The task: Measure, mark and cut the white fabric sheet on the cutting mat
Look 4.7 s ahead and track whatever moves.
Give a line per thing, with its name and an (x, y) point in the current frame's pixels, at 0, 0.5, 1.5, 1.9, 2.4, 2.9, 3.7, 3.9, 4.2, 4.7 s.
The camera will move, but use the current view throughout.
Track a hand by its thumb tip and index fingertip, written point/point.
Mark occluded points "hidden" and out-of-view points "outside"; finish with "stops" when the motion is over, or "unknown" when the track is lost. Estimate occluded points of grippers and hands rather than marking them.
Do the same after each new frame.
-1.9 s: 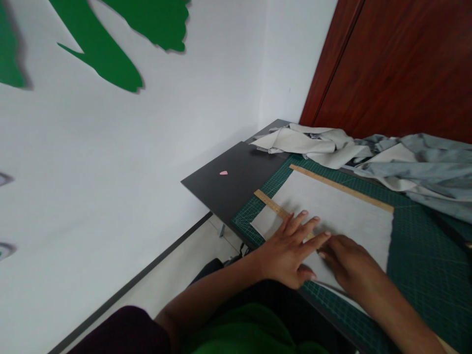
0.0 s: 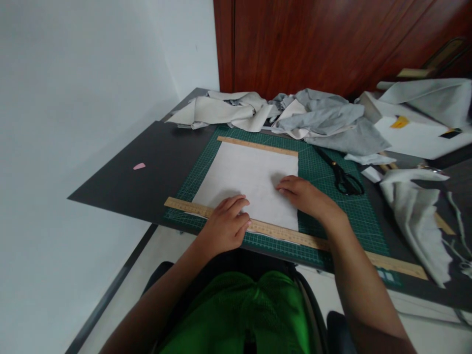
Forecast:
left hand: (247, 222)/(248, 224) (249, 228)/(258, 228) (252, 230)/(256, 226) (256, 232)/(257, 226) (257, 233)/(256, 226) (259, 238)/(256, 229) stops
right hand: (281, 190)/(273, 194) (279, 192)/(273, 194) (277, 192)/(276, 190) (279, 188)/(280, 175) (279, 188)/(281, 174) (279, 190)/(281, 177) stops

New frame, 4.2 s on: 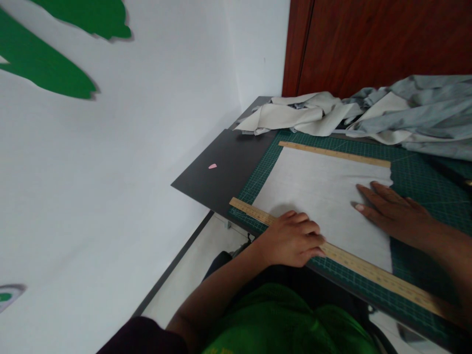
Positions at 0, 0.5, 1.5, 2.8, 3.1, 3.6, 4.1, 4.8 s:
left hand: (328, 257)/(321, 245) (329, 258)/(321, 245) (328, 257)/(321, 245) (322, 249)/(321, 241) stops

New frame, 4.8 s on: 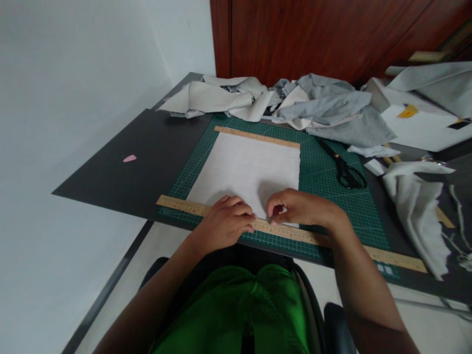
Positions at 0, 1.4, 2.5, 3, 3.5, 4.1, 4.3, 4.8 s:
left hand: (254, 228)/(256, 223) (256, 234)/(254, 226) (257, 236)/(255, 228) (257, 237)/(255, 228) (250, 220)/(254, 225) (250, 219)/(252, 230) (254, 222)/(252, 232) (249, 226)/(254, 234)

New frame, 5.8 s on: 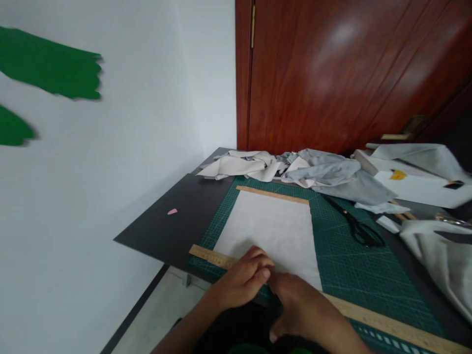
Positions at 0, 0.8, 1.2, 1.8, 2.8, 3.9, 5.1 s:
long wooden ruler: (317, 300) (310, 295) (309, 295) (309, 296) (311, 297) (314, 297) (317, 301)
left hand: (269, 269)/(273, 276) (301, 240)/(286, 239) (289, 205)/(281, 190) (286, 206)/(278, 200) (298, 214)/(285, 197) (302, 223)/(285, 200) (303, 224)/(288, 201)
right hand: (272, 345)/(258, 282) (273, 301)/(259, 277) (267, 290)/(261, 282) (267, 287)/(261, 284) (271, 286)/(263, 285) (268, 284)/(264, 286) (277, 311)/(264, 289)

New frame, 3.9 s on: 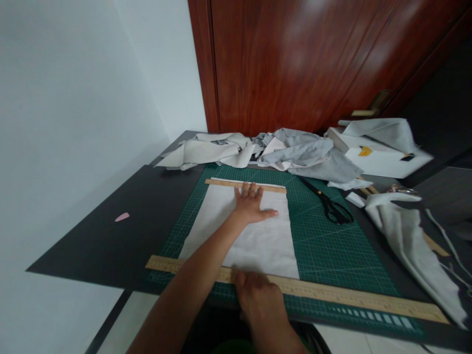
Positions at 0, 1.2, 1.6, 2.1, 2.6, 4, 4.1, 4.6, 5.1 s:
left hand: (279, 212)/(261, 188) (281, 212)/(264, 189) (280, 212)/(263, 189) (272, 209)/(244, 190) (270, 205)/(244, 189) (273, 237)/(262, 210) (262, 236)/(254, 210) (229, 229)/(234, 208) (224, 234)/(230, 202)
right hand: (247, 282)/(243, 285) (257, 308)/(243, 288) (258, 308)/(242, 287) (259, 305)/(243, 287) (258, 305)/(242, 283) (255, 311)/(238, 276) (254, 311)/(238, 276) (255, 310)/(240, 281) (257, 310)/(241, 282)

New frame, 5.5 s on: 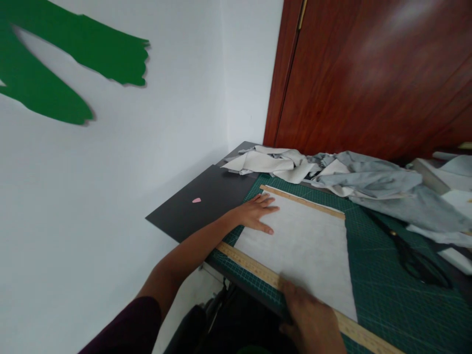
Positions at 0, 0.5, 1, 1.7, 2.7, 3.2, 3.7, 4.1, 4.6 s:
long wooden ruler: (348, 327) (349, 326) (360, 336) (357, 335) (356, 324) (357, 328) (358, 332) stops
left hand: (272, 236)/(279, 209) (261, 242)/(268, 213) (259, 233)/(263, 212) (258, 242)/(264, 215) (256, 251)/(264, 214) (260, 244)/(263, 211) (259, 247)/(263, 212) (258, 248)/(263, 212) (260, 228)/(256, 206)
right hand: (295, 325)/(280, 290) (288, 328)/(280, 283) (283, 301)/(285, 293) (286, 287)/(282, 280) (300, 289)/(285, 273) (293, 290)/(283, 284) (292, 292)/(282, 286) stops

